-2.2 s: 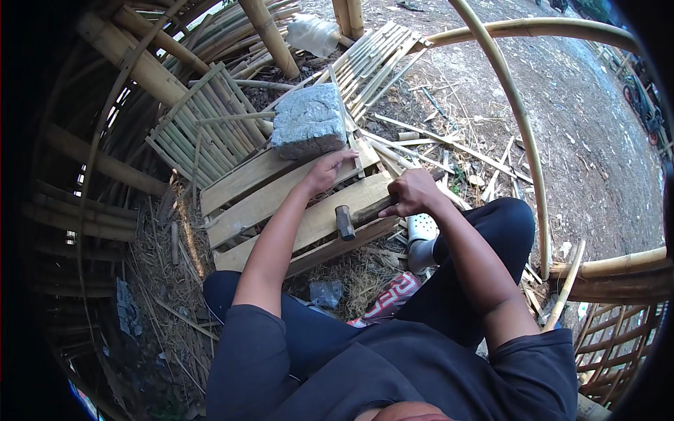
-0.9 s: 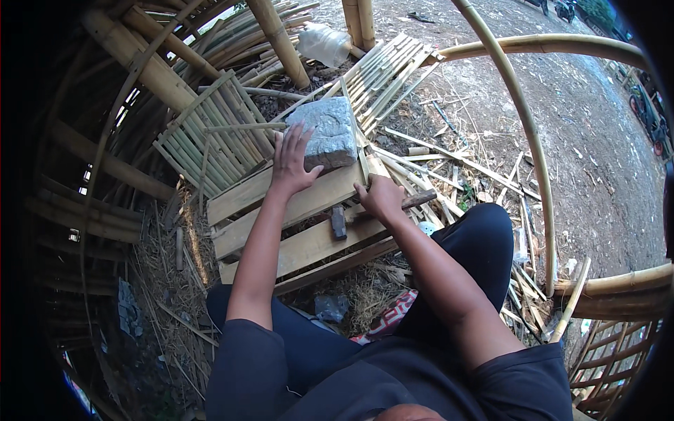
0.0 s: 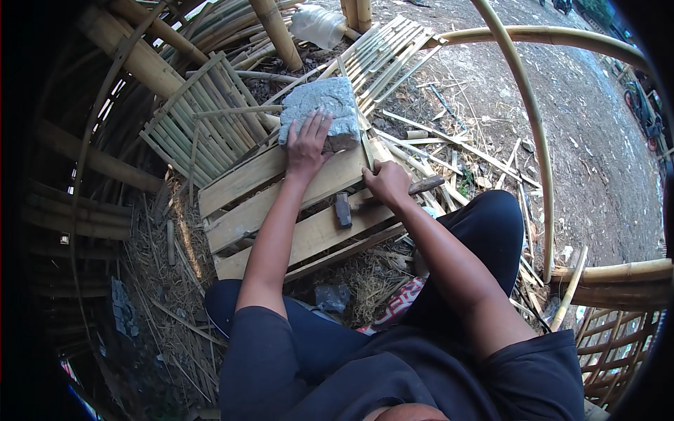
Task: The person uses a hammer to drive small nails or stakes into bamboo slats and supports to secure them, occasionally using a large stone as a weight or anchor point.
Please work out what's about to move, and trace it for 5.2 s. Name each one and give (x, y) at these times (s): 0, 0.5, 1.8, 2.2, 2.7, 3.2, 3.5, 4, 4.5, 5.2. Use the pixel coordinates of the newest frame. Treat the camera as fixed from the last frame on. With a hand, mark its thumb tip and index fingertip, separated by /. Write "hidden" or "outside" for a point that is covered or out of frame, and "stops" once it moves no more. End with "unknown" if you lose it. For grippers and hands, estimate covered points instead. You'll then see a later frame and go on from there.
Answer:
hammer with wooden handle: (365, 203) (365, 203) (365, 203) (365, 203) (368, 203) (368, 201) (388, 197) (379, 168) (382, 176) (362, 171)
left hand: (328, 153)/(331, 114) (328, 150)/(324, 113) (337, 149)/(348, 131) (363, 176)/(367, 163) (356, 171)/(356, 166) (310, 169)/(290, 159) stops
right hand: (364, 172)/(374, 176) (365, 172)/(374, 177) (365, 181)/(375, 178) (382, 179)/(382, 165) (384, 210)/(397, 191) (390, 208)/(397, 197) (411, 207)/(427, 202) (391, 191)/(416, 202) (392, 189)/(420, 201) (380, 192)/(412, 201)

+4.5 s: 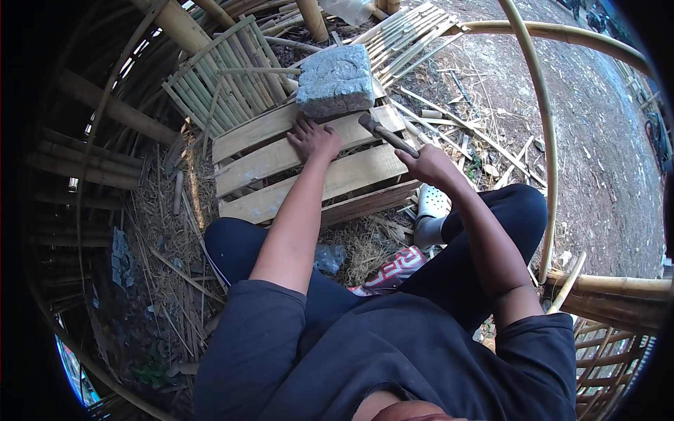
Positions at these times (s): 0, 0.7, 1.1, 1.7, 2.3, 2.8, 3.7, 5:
hammer with wooden handle: (389, 137) (369, 126) (376, 117) (392, 138) (388, 108) (365, 125) (362, 110) (385, 130)
right hand: (396, 151)/(423, 168) (384, 148)/(414, 163) (387, 143)/(418, 164) (399, 155)/(422, 169) (398, 133)/(425, 159) (379, 151)/(410, 169) (379, 139)/(414, 157) (400, 149)/(428, 161)

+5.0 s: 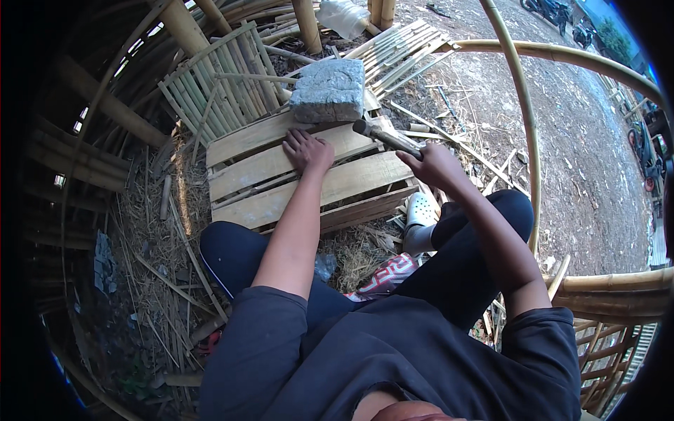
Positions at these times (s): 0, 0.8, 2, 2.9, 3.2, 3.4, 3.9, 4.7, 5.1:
hammer with wooden handle: (385, 138) (379, 136) (421, 128) (391, 142) (379, 119) (391, 119) (366, 177) stops
left hand: (317, 141)/(296, 130) (317, 138)/(296, 127) (314, 139)/(295, 127) (314, 140)/(297, 127) (313, 141)/(295, 129) (313, 141)/(297, 128) (300, 136)/(293, 126) (327, 199)/(322, 169) (308, 203)/(300, 178)
right hand: (399, 156)/(424, 169) (389, 156)/(415, 168) (426, 145)/(446, 158) (398, 155)/(422, 163) (391, 139)/(417, 160) (399, 135)/(421, 160) (379, 189)/(399, 183) (385, 134)/(399, 136) (371, 135)/(382, 147)

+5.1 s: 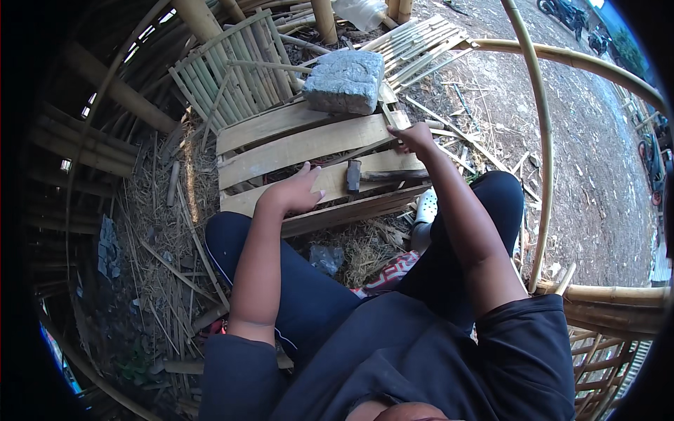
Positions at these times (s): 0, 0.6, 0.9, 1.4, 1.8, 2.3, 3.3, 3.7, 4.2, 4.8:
thin bamboo strip: (339, 160) (339, 160) (339, 160) (339, 157) (343, 158) (339, 158) (302, 149) (306, 166) (291, 171) (291, 171)
left hand: (322, 194)/(315, 168) (325, 191)/(316, 165) (328, 190)/(319, 164) (337, 165)/(334, 156) (342, 164)/(337, 165) (340, 161)/(337, 161) (334, 146)/(333, 149) (332, 155)/(327, 156) (371, 199)/(372, 192) (344, 186)/(357, 169)
right hand: (389, 129)/(400, 142) (400, 129)/(407, 144) (401, 126)/(409, 141) (401, 129)/(412, 139) (402, 127)/(412, 137) (397, 132)/(410, 142) (398, 127)/(411, 140) (389, 133)/(400, 144) (388, 136)/(400, 146) (354, 124)/(373, 81)

